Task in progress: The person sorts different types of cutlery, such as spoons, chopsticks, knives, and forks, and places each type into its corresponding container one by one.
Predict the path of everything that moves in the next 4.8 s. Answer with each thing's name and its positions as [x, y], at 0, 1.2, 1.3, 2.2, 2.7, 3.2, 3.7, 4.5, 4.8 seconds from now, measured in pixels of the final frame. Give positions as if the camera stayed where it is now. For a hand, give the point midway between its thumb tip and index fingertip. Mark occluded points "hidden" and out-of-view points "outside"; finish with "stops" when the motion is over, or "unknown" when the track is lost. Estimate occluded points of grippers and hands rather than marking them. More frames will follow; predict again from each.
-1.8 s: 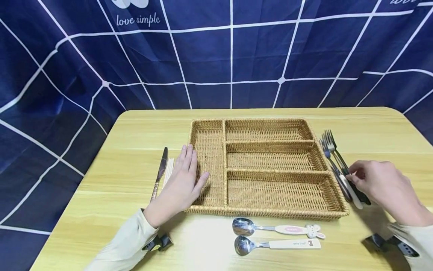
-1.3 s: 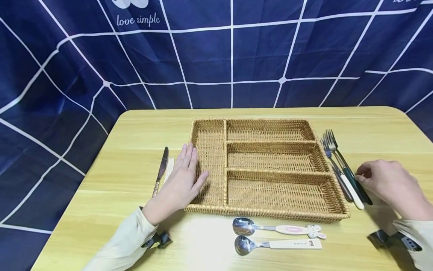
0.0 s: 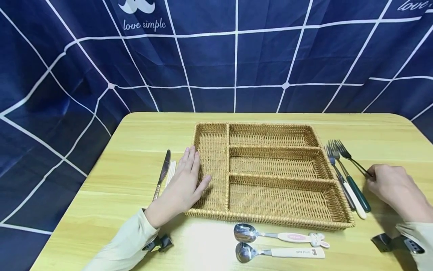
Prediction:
black metal fork: [362, 169] hidden hidden [321, 155] [308, 165] [290, 183] [280, 193] [275, 194] [274, 195]

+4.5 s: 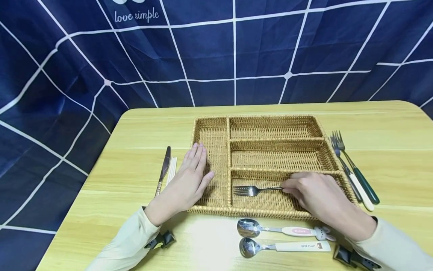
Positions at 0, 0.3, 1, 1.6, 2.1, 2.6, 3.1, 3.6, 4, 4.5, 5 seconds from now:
gold fork with green handle: [354, 167] [354, 167] [354, 167] [354, 167] [354, 167] [354, 167] [354, 167] [354, 167] [354, 167] [361, 169] [375, 151]
right hand: [291, 190] [287, 192] [292, 195] [298, 196] [290, 193] [289, 194] [310, 183] [367, 162] [374, 174] [382, 182] [401, 166]

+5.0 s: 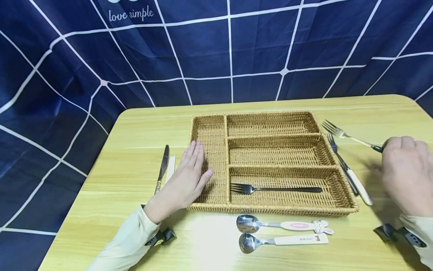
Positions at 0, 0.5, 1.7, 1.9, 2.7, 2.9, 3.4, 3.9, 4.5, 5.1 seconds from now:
gold fork with green handle: [370, 145] [335, 146] [276, 178] stops
fork with cream handle: [349, 169] [349, 169] [349, 169] [349, 169] [349, 169] [349, 169] [349, 169] [348, 168] [356, 167] [362, 154]
right hand: [397, 160] [367, 158] [303, 178] [301, 179] [328, 168] [352, 162] [372, 167] [362, 176] [371, 179] [380, 167]

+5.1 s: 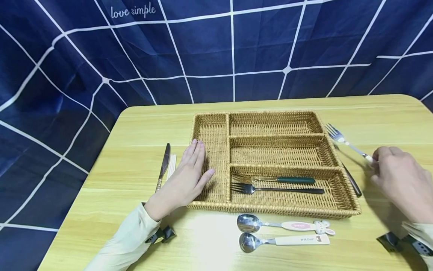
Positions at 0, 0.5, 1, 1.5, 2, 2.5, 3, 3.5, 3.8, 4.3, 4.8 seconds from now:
fork with cream handle: [366, 156] [381, 149] [364, 141] [321, 161] [283, 182] [279, 193] [276, 196] stops
right hand: [385, 170] [398, 165] [387, 149] [345, 170] [313, 191] [301, 196] [294, 200] [293, 203] [293, 200] [312, 180] [324, 173]

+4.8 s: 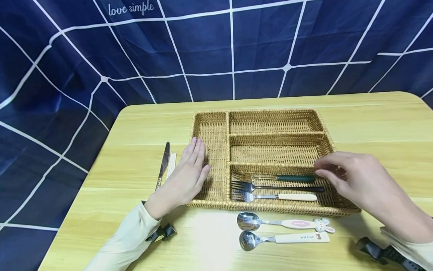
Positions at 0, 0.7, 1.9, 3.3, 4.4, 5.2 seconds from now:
fork with dark brown handle: [348, 173] [348, 173] [348, 173] [346, 159] [353, 146] [352, 142]
right hand: [324, 172] [345, 166] [357, 159] [359, 165] [370, 154] [372, 149]

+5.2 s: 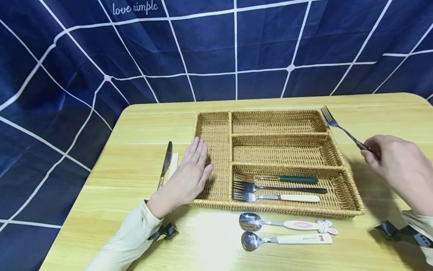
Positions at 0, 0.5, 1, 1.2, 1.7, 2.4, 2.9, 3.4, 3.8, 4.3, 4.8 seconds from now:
fork with dark brown handle: [358, 143] [349, 142] [335, 144] [332, 146] [310, 163] [286, 178] [282, 184] [284, 185] stops
right hand: [376, 150] [369, 150] [354, 148] [350, 152] [327, 167] [299, 178] [302, 187] [301, 187] [301, 189] [301, 189] [305, 184]

